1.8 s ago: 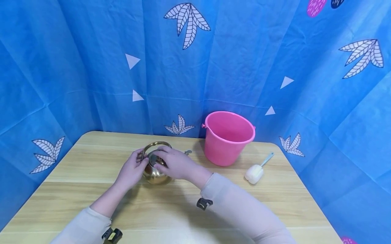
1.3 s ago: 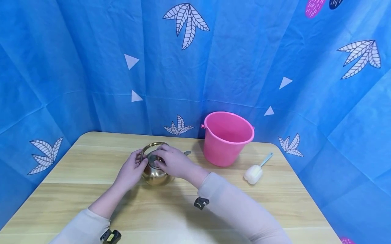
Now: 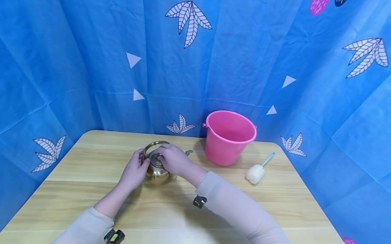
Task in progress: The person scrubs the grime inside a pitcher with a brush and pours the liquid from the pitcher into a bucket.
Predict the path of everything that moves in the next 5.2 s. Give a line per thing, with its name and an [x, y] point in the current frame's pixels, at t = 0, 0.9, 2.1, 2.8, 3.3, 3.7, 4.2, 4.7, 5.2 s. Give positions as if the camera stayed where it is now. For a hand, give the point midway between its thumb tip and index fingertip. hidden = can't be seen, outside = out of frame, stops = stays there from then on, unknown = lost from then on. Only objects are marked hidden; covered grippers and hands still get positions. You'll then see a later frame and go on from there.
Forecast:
round brass teapot lid: [159, 159] [160, 158] [163, 158] [168, 157] [173, 159] [179, 159] [186, 159] [194, 162] [198, 164]
right hand: [153, 156] [154, 154] [157, 155] [164, 154] [168, 156] [175, 156] [182, 157] [188, 160] [194, 163]

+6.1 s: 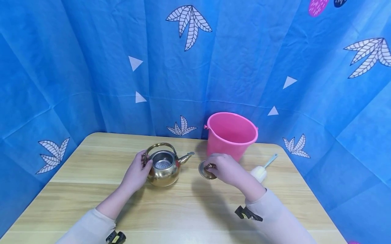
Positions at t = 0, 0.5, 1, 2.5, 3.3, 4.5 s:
round brass teapot lid: [208, 170] [213, 175] [216, 178] [224, 189] [222, 194] [222, 197]
right hand: [203, 169] [209, 174] [212, 177] [221, 189] [221, 194] [220, 197]

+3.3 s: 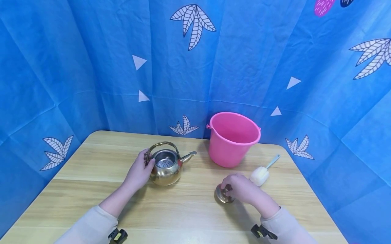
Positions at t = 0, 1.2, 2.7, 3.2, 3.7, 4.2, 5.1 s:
right hand: [223, 194] [222, 197] [222, 193] [223, 189] [221, 188] [219, 185] [214, 181]

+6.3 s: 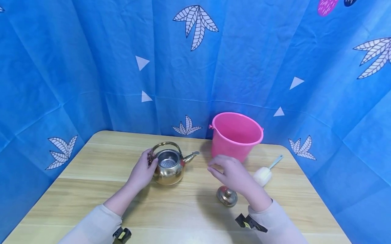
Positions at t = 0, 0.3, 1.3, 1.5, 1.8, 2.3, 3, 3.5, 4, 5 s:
right hand: [205, 169] [203, 167] [190, 160] [188, 160] [182, 160] [176, 160] [170, 167] [165, 169] [163, 170] [162, 171]

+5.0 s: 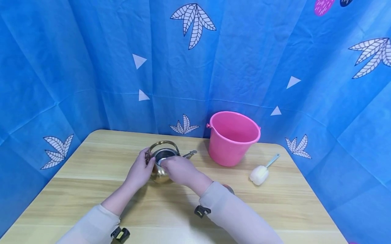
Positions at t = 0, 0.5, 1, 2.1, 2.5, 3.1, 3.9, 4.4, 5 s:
right hand: [160, 170] [159, 170] [158, 170] [157, 168] [157, 167] [156, 160] [157, 160] [158, 162] [161, 168]

